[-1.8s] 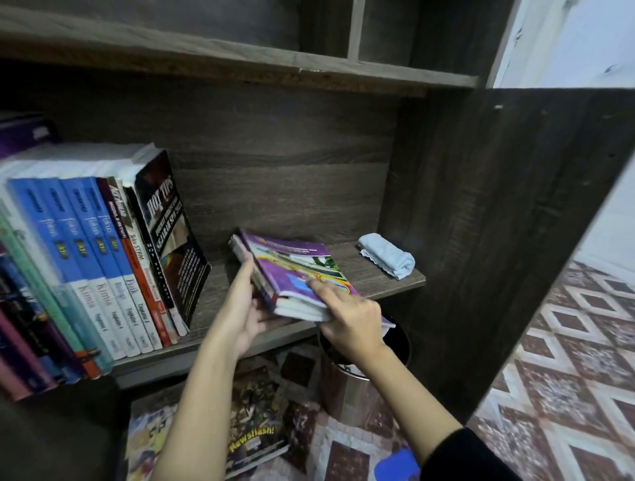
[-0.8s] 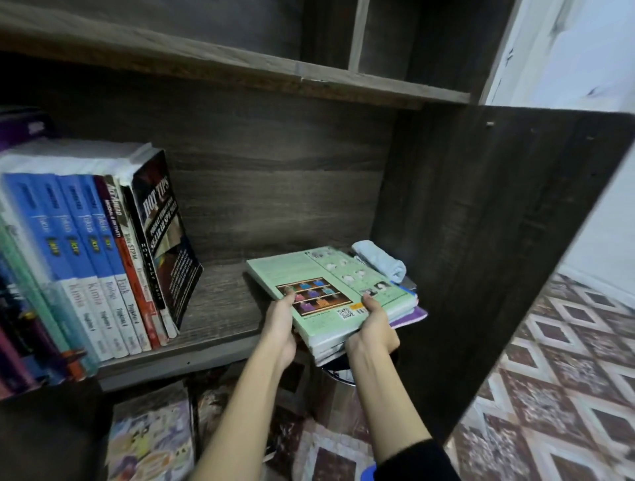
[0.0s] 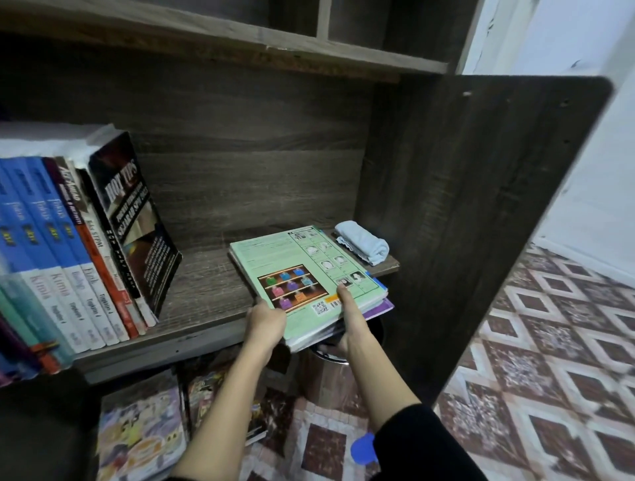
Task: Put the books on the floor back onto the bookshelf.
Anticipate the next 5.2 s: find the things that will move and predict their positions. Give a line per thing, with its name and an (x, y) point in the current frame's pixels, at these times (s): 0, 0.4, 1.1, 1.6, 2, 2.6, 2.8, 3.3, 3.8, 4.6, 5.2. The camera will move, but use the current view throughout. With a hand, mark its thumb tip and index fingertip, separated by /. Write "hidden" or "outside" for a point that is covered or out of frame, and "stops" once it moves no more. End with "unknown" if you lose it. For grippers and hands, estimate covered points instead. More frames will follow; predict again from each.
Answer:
light green book: (303, 278) (302, 278) (303, 281) (291, 267) (258, 220) (139, 205) (135, 222) (138, 234) stops
white and pink book: (316, 337) (320, 336) (312, 278) (312, 278) (312, 278) (312, 278) (312, 278) (312, 278) (312, 278) (304, 278) (302, 281)
left hand: (279, 313)/(280, 305) (277, 310)/(281, 301) (253, 302)/(263, 300) (239, 301)/(253, 298) (192, 224)/(192, 208) (118, 152)/(93, 91) (115, 186)/(98, 138) (115, 197)/(94, 153) (139, 232)/(97, 128) (270, 285)/(258, 282) (282, 304)/(265, 306)
right hand: (329, 280)/(338, 316) (360, 277)/(385, 275) (334, 268)/(348, 273) (323, 274)/(320, 255) (286, 243)/(285, 209) (171, 296)/(159, 238) (153, 308)/(146, 254) (151, 350)/(155, 279) (151, 342)/(160, 277) (335, 276)/(367, 266) (334, 285)/(363, 277)

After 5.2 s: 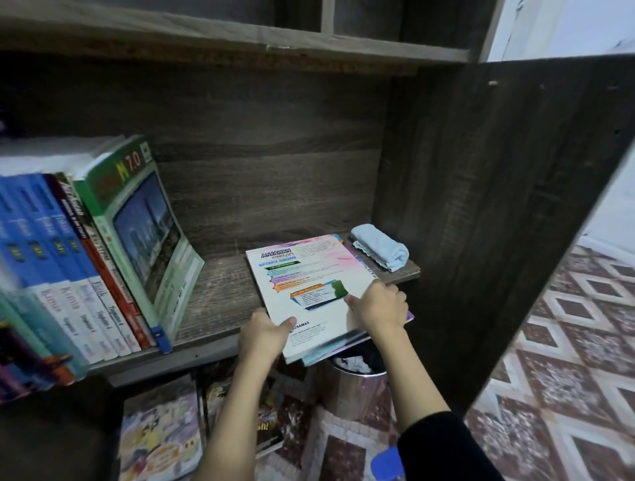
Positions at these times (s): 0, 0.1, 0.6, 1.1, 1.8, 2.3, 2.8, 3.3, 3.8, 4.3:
white and pink book: (313, 290) (312, 290) (298, 298) (290, 299) (273, 219) (173, 193) (148, 233) (152, 249) (156, 248) (157, 249)
left hand: (292, 314)/(276, 316) (290, 315)/(276, 317) (250, 317)/(255, 318) (240, 316)/(244, 311) (215, 273)/(205, 263) (168, 116)/(90, 52) (133, 204)/(77, 130) (140, 223)/(99, 150) (145, 235)/(102, 149) (143, 227)/(104, 142)
right hand: (347, 293)/(379, 285) (344, 295)/(382, 275) (335, 271)/(331, 288) (320, 312)/(325, 303) (300, 246)/(300, 214) (190, 283)/(192, 228) (163, 322)/(153, 277) (157, 374)/(172, 288) (152, 361)/(173, 298) (159, 349)/(180, 297)

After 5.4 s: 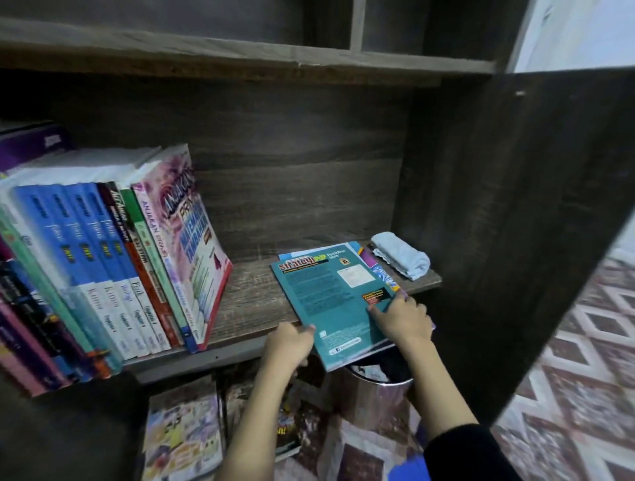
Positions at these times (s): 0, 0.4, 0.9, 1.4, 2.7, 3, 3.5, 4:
teal book: (337, 303) (326, 303) (311, 275) (239, 205) (181, 254) (186, 250) (190, 242) (193, 233)
purple and blue book: (382, 276) (382, 276) (382, 276) (382, 276) (382, 276) (382, 276) (382, 276) (345, 297)
left hand: (312, 323)/(303, 337) (289, 332)/(293, 333) (259, 318)/(270, 313) (203, 139)/(192, 118) (176, 223)/(162, 159) (176, 220)/(157, 157) (175, 218)/(154, 160) (298, 268)/(294, 265)
right hand: (369, 301)/(401, 295) (351, 317)/(375, 311) (342, 288)/(342, 272) (257, 255)/(269, 216) (196, 340)/(209, 289) (198, 336)/(208, 290) (205, 331)/(215, 297) (365, 283)/(376, 274)

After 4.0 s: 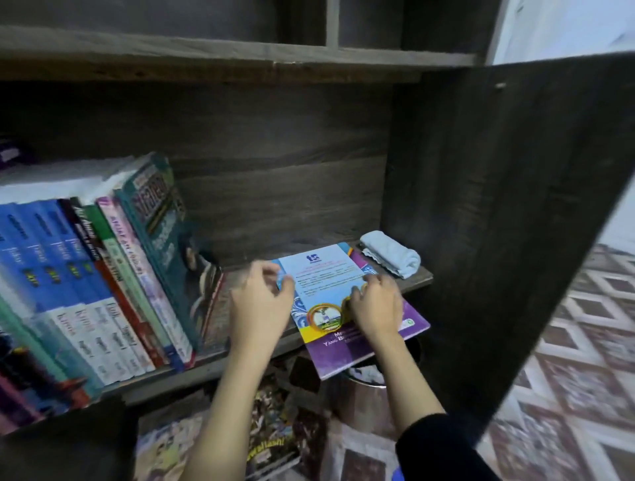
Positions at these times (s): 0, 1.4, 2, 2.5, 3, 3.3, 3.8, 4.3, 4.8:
purple and blue book: (337, 303) (317, 246) (156, 211) (155, 227) (156, 225) (164, 240) (169, 250) (155, 261) (154, 265)
left hand: (287, 275)/(282, 273) (259, 269)/(243, 254) (154, 183)/(61, 73) (156, 221)/(74, 132) (152, 212)/(64, 130) (179, 239)/(105, 139) (170, 241)/(105, 139) (138, 250)/(72, 157) (135, 247)/(68, 163)
right hand: (357, 286)/(368, 275) (354, 282)/(347, 254) (218, 321)/(204, 245) (186, 336)/(173, 271) (208, 334)/(182, 267) (199, 349)/(185, 276) (192, 362)/(189, 293) (138, 230)/(160, 175) (107, 208)/(91, 174)

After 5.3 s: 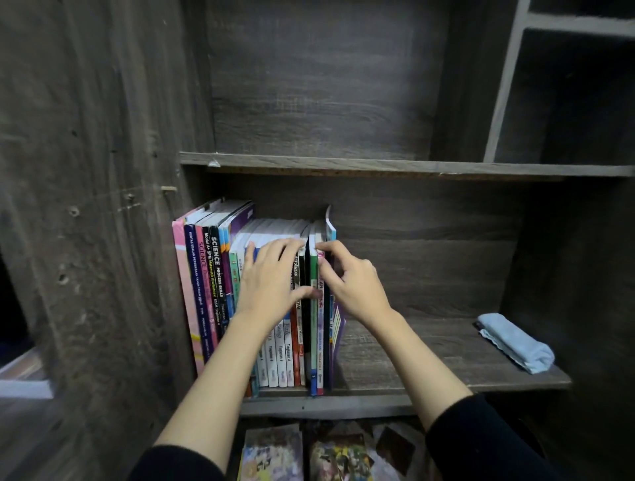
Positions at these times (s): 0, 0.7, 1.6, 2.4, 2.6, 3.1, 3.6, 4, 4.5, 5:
purple and blue book: (334, 303) (336, 303) (347, 281) (347, 293) (350, 287) (362, 285) (349, 283) (331, 287) stops
black Hot Tips book: (306, 317) (304, 281) (301, 316) (276, 352) (286, 331) (344, 293) (337, 301) (332, 313) (328, 309) (325, 305)
left hand: (323, 286)/(302, 234) (313, 280)/(306, 264) (325, 313)/(285, 273) (268, 304)/(252, 265) (269, 267)/(266, 235) (327, 256)/(308, 202) (327, 291)/(311, 253) (330, 321)/(312, 294) (331, 327)/(320, 315) (324, 333)/(299, 303)
right hand: (318, 256)/(315, 248) (320, 254)/(315, 246) (335, 310)/(343, 257) (350, 322)/(362, 284) (354, 323)/(367, 286) (361, 321)/(370, 288) (345, 322)/(350, 288) (332, 335)/(334, 312) (334, 346)/(336, 321) (325, 365)/(331, 323)

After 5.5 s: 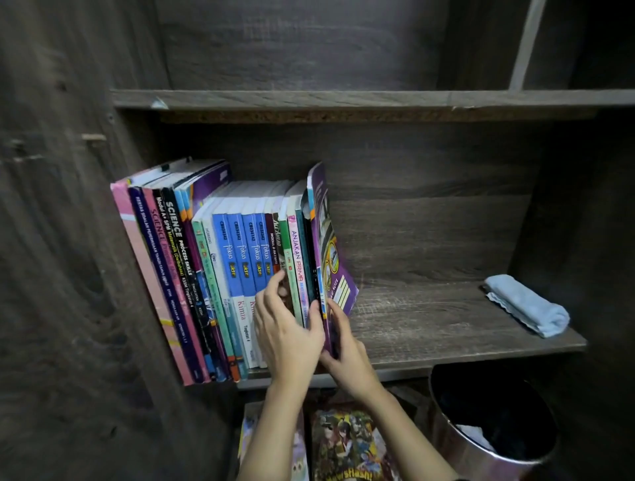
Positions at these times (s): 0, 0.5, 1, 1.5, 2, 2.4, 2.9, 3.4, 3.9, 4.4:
purple and blue book: (327, 258) (330, 259) (329, 257) (336, 239) (322, 241) (159, 347) outside outside (28, 370) (51, 358)
black Hot Tips book: (314, 276) (301, 413) stops
left hand: (315, 300)/(280, 269) (288, 230)/(284, 206) (324, 213)/(291, 202) (346, 246)/(319, 220) (319, 275)/(316, 256) (114, 290)/(134, 248) outside outside (18, 280)/outside (35, 287)/outside
right hand: (318, 351)/(325, 295) (327, 354)/(327, 297) (319, 327)/(322, 264) (325, 351)/(343, 294) (311, 378)/(338, 302) (275, 323)/(284, 258) (208, 242)/(208, 199) (191, 243)/(210, 213) (184, 254)/(271, 200) (209, 254)/(279, 205)

